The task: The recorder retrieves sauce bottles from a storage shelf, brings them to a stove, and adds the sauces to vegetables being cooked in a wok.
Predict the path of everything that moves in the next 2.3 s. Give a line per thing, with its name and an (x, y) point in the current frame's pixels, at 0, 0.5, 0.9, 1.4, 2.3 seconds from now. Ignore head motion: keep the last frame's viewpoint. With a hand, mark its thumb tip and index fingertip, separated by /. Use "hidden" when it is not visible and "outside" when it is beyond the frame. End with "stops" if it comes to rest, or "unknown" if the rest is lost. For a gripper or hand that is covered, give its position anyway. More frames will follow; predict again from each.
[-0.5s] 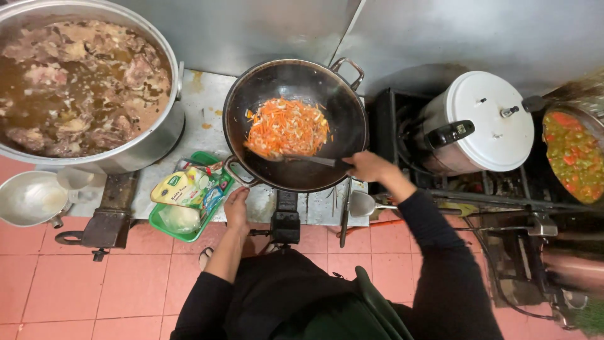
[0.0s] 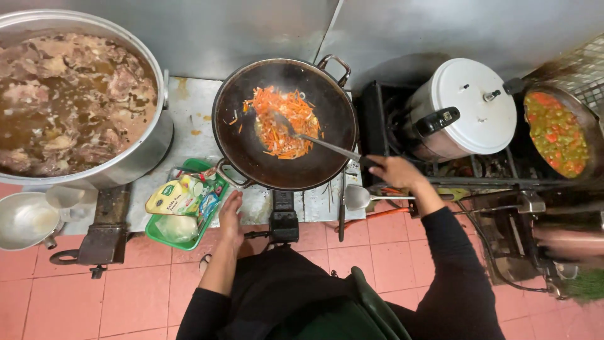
long metal wok spatula: (335, 148) (338, 128) (333, 123) (321, 156) (338, 161)
left hand: (239, 197)/(235, 190) (243, 195)/(239, 187) (240, 197)/(233, 190) (218, 229)/(202, 230) (225, 230)/(217, 223)
right hand: (373, 171)/(368, 160) (361, 134)/(359, 134) (370, 134)/(358, 126) (337, 171)/(334, 159) (371, 186)/(358, 168)

